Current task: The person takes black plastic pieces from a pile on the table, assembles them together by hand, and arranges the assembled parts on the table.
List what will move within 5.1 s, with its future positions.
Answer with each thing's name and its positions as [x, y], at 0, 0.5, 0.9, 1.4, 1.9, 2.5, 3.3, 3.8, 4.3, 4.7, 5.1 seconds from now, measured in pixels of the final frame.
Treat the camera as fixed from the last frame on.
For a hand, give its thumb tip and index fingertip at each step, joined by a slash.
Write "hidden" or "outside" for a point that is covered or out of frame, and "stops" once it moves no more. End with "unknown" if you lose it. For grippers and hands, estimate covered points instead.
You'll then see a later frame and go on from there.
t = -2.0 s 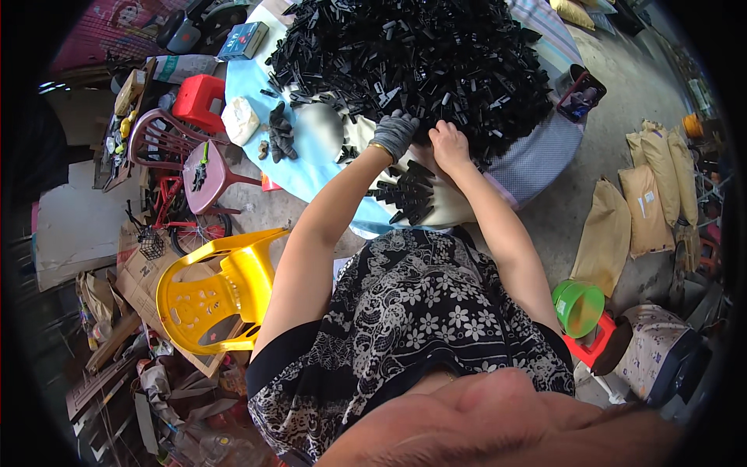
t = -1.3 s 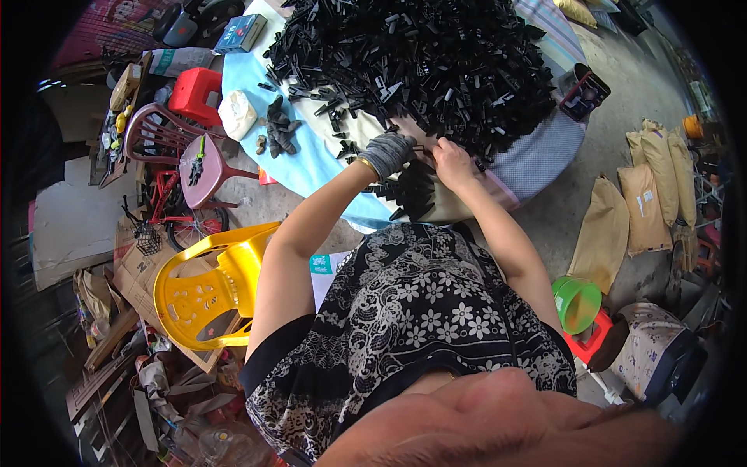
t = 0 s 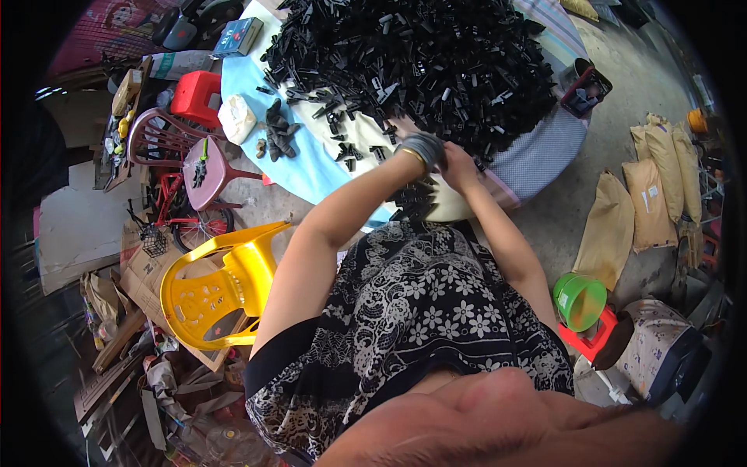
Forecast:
black plastic piece: hidden hidden hidden [398, 128] [416, 142] [426, 152] hidden hidden [401, 168] stops
black plastic piece: hidden hidden hidden hidden [434, 144] [435, 154] hidden hidden [420, 162] hidden hidden
left hand: [435, 168]/[432, 156] [414, 169]/[416, 148] [380, 122]/[385, 115] [393, 139]/[392, 126] [411, 150]/[410, 138] [423, 158]/[427, 146] [433, 167]/[432, 153] [428, 162]/[427, 149] [390, 150]/[394, 126] [375, 146]/[382, 142] [377, 119]/[381, 107]
right hand: [438, 158]/[434, 146] [423, 180]/[423, 173] [399, 133]/[396, 129] [420, 145]/[422, 139] [441, 149]/[437, 142] [440, 158]/[433, 151] [435, 159]/[436, 151] [435, 159]/[435, 151] [416, 172]/[419, 166] [422, 157]/[416, 150] [421, 150]/[419, 144]

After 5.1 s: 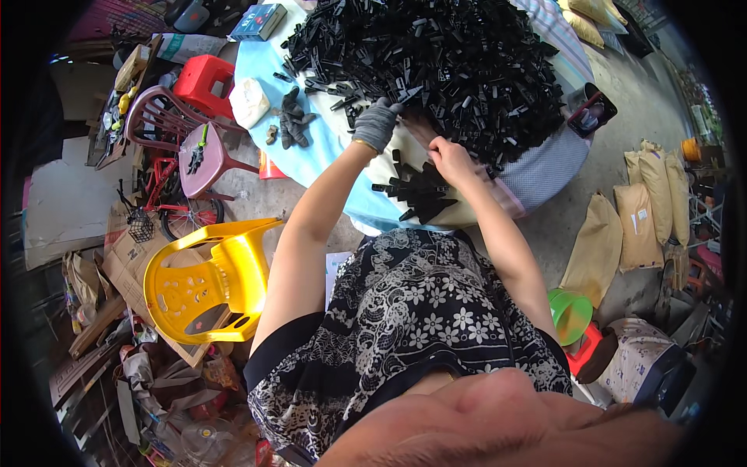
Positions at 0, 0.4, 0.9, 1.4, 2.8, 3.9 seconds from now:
left hand: [391, 119]/[396, 108] [405, 111]/[406, 105] [421, 151]/[420, 147] [419, 161]/[417, 155] [442, 176]/[444, 165] [381, 139]/[356, 114]

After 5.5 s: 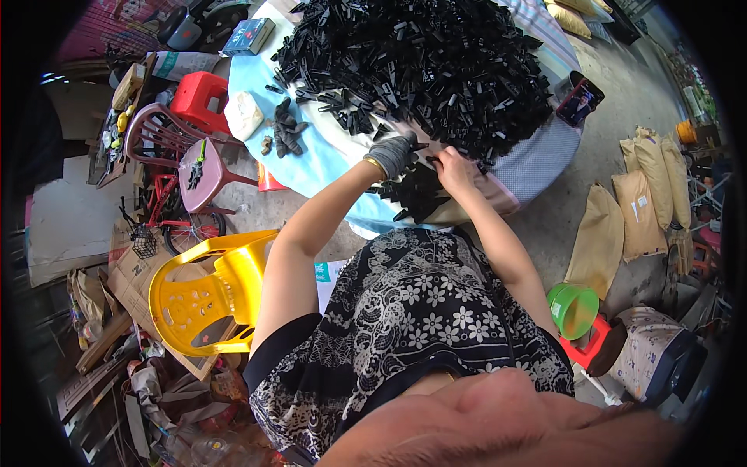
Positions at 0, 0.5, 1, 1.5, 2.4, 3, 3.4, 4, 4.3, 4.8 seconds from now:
black plastic piece: hidden hidden hidden hidden hidden hidden [401, 133] [405, 140] [416, 150] [417, 151]
left hand: [410, 156]/[407, 143] [409, 157]/[408, 153] [424, 156]/[425, 145] [433, 169]/[423, 141] [393, 155]/[392, 139] [385, 129]/[386, 113] [391, 144]/[394, 130] [404, 153]/[408, 140] [407, 154]/[408, 148] [405, 153]/[409, 148]
right hand: [435, 163]/[436, 160] [438, 157]/[437, 158] [437, 159]/[434, 152] [436, 161]/[436, 155] [412, 185]/[417, 178] [435, 144]/[435, 142] [428, 153]/[426, 147] stops

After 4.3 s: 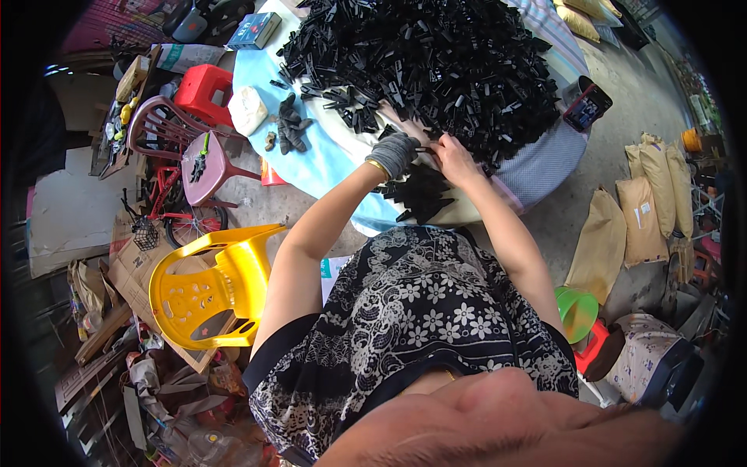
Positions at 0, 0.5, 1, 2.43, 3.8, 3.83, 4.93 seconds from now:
black plastic piece: [420, 149] [421, 150] [424, 153] [408, 169] hidden hidden hidden
black plastic piece: [431, 149] [428, 151] hidden [426, 169] hidden hidden hidden
left hand: [412, 153]/[412, 147] [410, 152]/[413, 148] [411, 152]/[415, 152] [408, 149]/[407, 137] [405, 152]/[404, 147] [405, 153]/[404, 147] [429, 166]/[426, 154]
right hand: [435, 153]/[430, 146] [433, 153]/[429, 148] [432, 156]/[431, 152] [419, 169]/[424, 164] [425, 153]/[422, 148] stops

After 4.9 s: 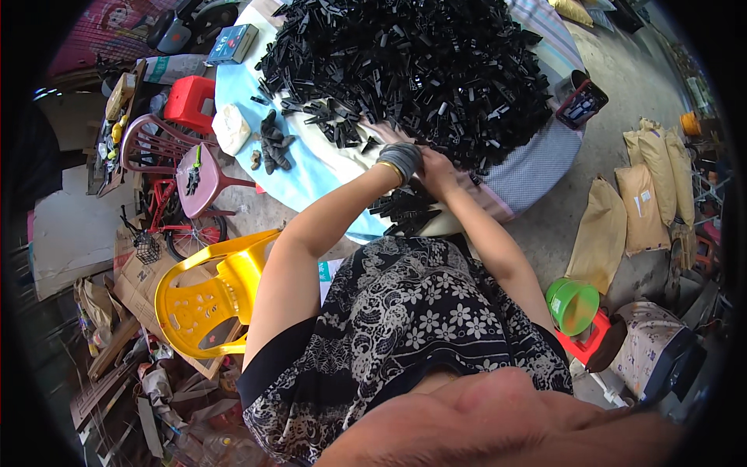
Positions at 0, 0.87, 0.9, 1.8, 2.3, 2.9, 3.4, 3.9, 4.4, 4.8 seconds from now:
black plastic piece: hidden hidden hidden [404, 142] [410, 158] hidden hidden hidden [404, 157] hidden
black plastic piece: hidden [419, 141] [419, 141] [428, 168] [418, 160] hidden hidden hidden hidden hidden
left hand: [418, 172]/[415, 160] [393, 183]/[389, 175] [396, 176]/[392, 168] [398, 157]/[397, 138] [402, 165]/[404, 157] [406, 160]/[413, 151] [414, 158]/[409, 142] [424, 169]/[416, 143] [403, 173]/[406, 149] [407, 141]/[409, 135]
right hand: [414, 163]/[412, 153] [416, 147]/[419, 139] [417, 147]/[418, 139] [426, 170]/[432, 165] [421, 163]/[421, 159] [422, 162]/[423, 160] [423, 164]/[421, 154] [423, 161]/[420, 147] [401, 166]/[403, 167] [425, 161]/[428, 155]

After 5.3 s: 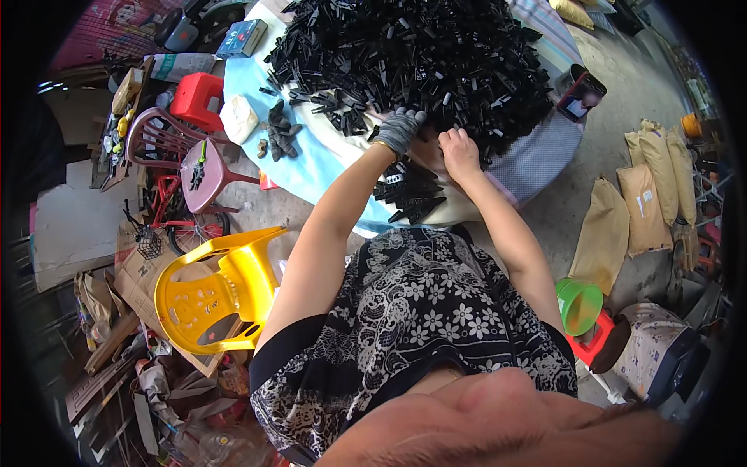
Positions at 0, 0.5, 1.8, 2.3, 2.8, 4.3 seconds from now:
black plastic piece: hidden [405, 127] [416, 148] [416, 148] hidden [414, 155]
left hand: [412, 128]/[419, 117] [396, 133]/[400, 126] [404, 150]/[404, 146] [405, 153]/[405, 147] [404, 147]/[403, 135] [411, 166]/[413, 148]
right hand: [443, 144]/[443, 141] [426, 156]/[415, 141] [426, 149]/[421, 145] [424, 150]/[424, 148] [420, 152]/[424, 149] [413, 160]/[417, 157]

